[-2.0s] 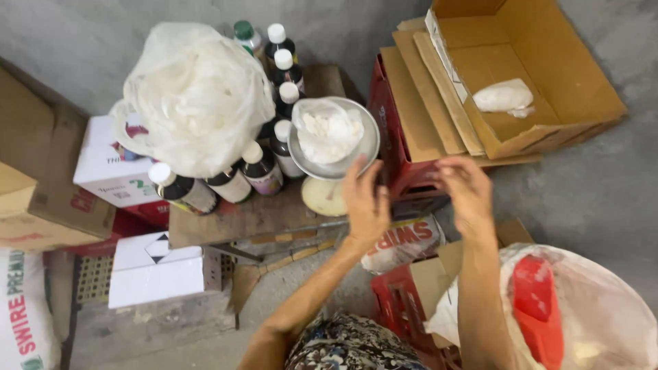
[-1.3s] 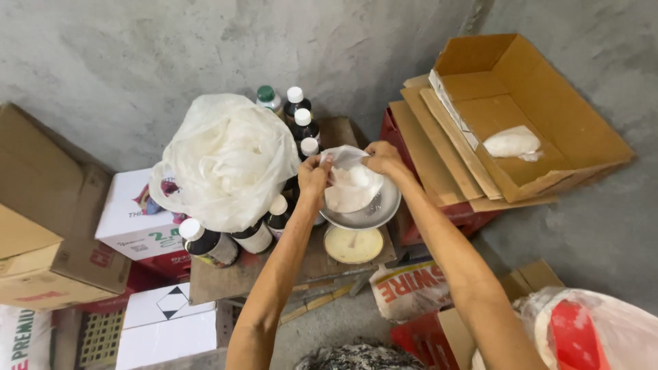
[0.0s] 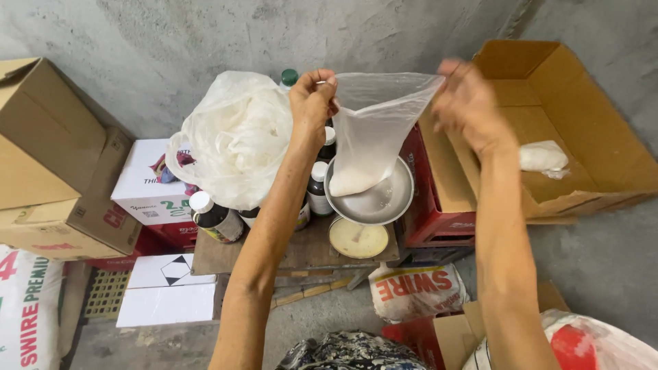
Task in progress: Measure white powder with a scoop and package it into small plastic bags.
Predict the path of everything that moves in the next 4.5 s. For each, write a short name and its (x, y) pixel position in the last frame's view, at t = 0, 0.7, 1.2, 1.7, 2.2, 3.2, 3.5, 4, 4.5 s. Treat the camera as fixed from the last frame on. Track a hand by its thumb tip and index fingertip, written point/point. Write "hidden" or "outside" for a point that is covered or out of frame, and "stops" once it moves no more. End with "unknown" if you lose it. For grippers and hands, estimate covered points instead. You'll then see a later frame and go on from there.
small plastic bag of white powder: (365, 144) (369, 179) (371, 175) (367, 185) (369, 178) (372, 178) (375, 182) (378, 179) (376, 194)
left hand: (335, 79)/(332, 74) (373, 191)/(365, 134) (388, 195)/(379, 178) (373, 187)/(373, 170) (371, 171)/(375, 163) (364, 174)/(360, 168) (370, 185)/(368, 179) (378, 186)/(374, 179) (389, 173)/(386, 163)
right hand: (434, 101)/(441, 67) (372, 160)/(374, 156) (366, 149)/(366, 142) (433, 177)/(439, 177) (430, 208)/(426, 201) (388, 179)/(387, 160) (386, 176)/(387, 172) (389, 181)/(390, 172) (382, 187)/(385, 169)

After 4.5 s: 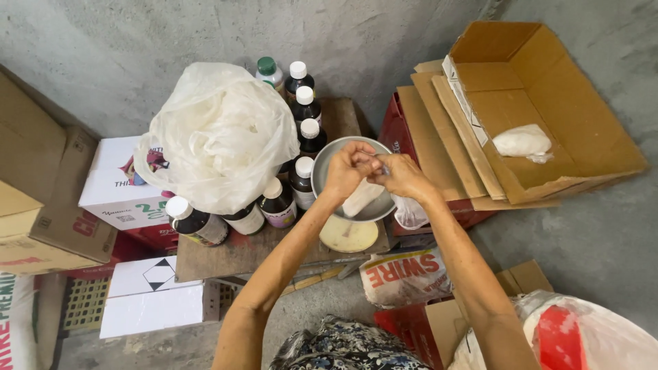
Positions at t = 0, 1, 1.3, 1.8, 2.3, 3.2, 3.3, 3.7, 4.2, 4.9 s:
small plastic bag of white powder: (363, 192) (361, 195) (361, 194) (360, 191) (344, 186) (350, 192) (351, 191) (397, 177) (362, 186) (352, 176)
left hand: (376, 166)/(372, 155) (372, 191)/(372, 178) (366, 181)/(367, 174) (367, 182)/(371, 172) (335, 172)/(332, 162) (354, 175)/(352, 163) (353, 172)/(352, 161) (383, 165)/(385, 162) (357, 158)/(357, 156) (341, 165)/(345, 165)
right hand: (369, 181)/(371, 162) (412, 178)/(413, 176) (405, 188)/(405, 185) (403, 148)/(396, 142) (370, 158)/(361, 154) (410, 174)/(402, 170) (407, 194)/(400, 195) (357, 217)/(355, 234) (399, 161)/(392, 164) (349, 173)/(351, 163)

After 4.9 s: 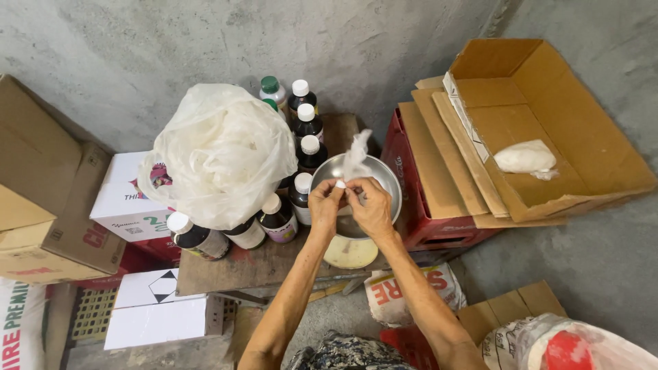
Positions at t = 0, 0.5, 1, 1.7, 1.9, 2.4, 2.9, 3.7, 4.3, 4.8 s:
small plastic bag of white powder: (351, 191) (347, 193) (348, 202) (344, 207) (354, 208) (354, 203) (352, 192) (390, 194) (502, 168) (559, 181)
left hand: (339, 179)/(343, 179) (340, 187)/(341, 184) (342, 191)/(346, 190) (336, 197)/(339, 194) (349, 203)/(347, 196) (344, 196)/(341, 192) (328, 193)/(314, 174) (359, 179)/(375, 174) (494, 144)/(493, 139) (567, 166)/(581, 144)
right hand: (347, 189)/(348, 180) (350, 184)/(353, 181) (349, 187)/(351, 183) (345, 208)/(346, 203) (353, 194)/(354, 190) (354, 193)/(361, 171) (371, 172)/(363, 170) (399, 207)/(404, 190) (518, 179)/(542, 161) (568, 183)/(602, 181)

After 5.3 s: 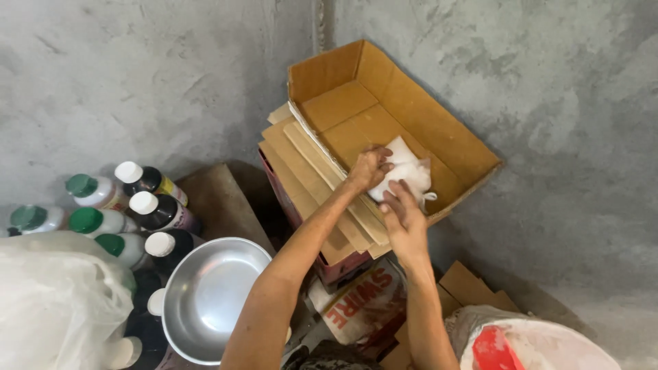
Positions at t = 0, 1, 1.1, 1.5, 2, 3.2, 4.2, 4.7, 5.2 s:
small plastic bag of white powder: (404, 183) (379, 177) stops
open shallow cardboard box: (386, 131) (374, 122) (372, 119) (378, 112) (325, 163) stops
left hand: (391, 168)/(390, 153) (348, 163)/(337, 137) (349, 162)/(336, 135) (355, 158)/(336, 135) (224, 301)/(225, 280) outside outside outside outside
right hand: (387, 206)/(396, 182) (406, 180)/(449, 173) (411, 179)/(451, 165) (426, 179)/(450, 159) (286, 246)/(272, 234) (53, 310)/(48, 297) outside/(12, 360) outside outside

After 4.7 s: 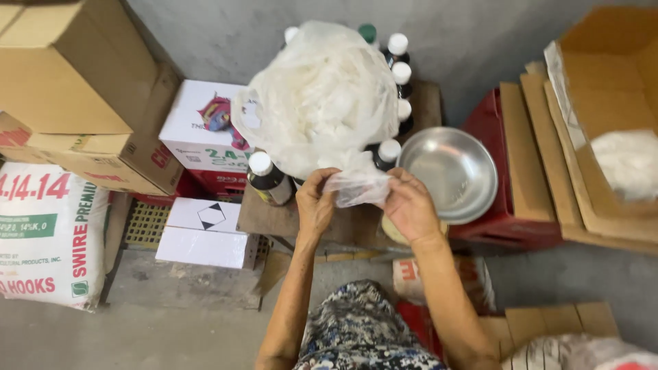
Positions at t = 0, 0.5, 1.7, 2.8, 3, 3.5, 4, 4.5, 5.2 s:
small clear plastic bag: (359, 184) (392, 255) (451, 320) (424, 310) (418, 317) (436, 321) (499, 346) (529, 333) hidden
red plastic scoop: (629, 366) (629, 366) (629, 366) (629, 366) (629, 366) (629, 366) (629, 366) outside outside
left hand: (329, 181)/(333, 170) (362, 225)/(371, 224) (441, 304)/(446, 297) (405, 281)/(413, 282) (405, 296)/(411, 290) (415, 288)/(426, 285) (485, 302)/(488, 303) (545, 337)/(546, 323) outside/(567, 348)
right hand: (394, 182)/(390, 173) (422, 260)/(420, 256) (492, 338)/(491, 334) (458, 336)/(457, 329) (440, 328)/(450, 321) (472, 350)/(471, 340) outside outside outside

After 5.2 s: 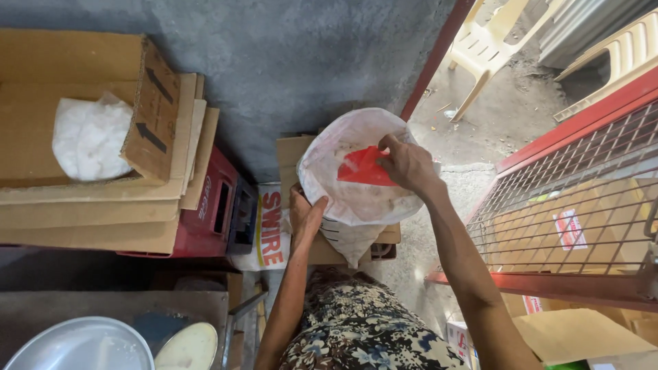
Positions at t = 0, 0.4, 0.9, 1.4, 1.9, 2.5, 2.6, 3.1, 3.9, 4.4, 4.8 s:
small clear plastic bag: hidden hidden hidden hidden hidden (266, 208) (264, 205) (269, 214) outside outside (66, 366)
red plastic scoop: (368, 168) (389, 171) (382, 178) (357, 186) (347, 188) (360, 184) (355, 190) (303, 225) (94, 316) (78, 362) (41, 366)
left hand: (323, 198)/(301, 183) (322, 195)/(297, 182) (313, 189)/(294, 171) (313, 190)/(294, 172) (314, 188)/(292, 172) (259, 191)/(254, 189) (255, 187)/(252, 185) (273, 214)/(269, 201) outside outside outside/(37, 363)
right hand: (376, 161)/(380, 150) (399, 157)/(399, 153) (390, 174)/(389, 172) (366, 189)/(371, 179) (353, 192)/(358, 181) (379, 192)/(386, 187) (376, 200)/(381, 195) (317, 233)/(322, 225) (125, 312)/(115, 301) outside/(55, 353) outside

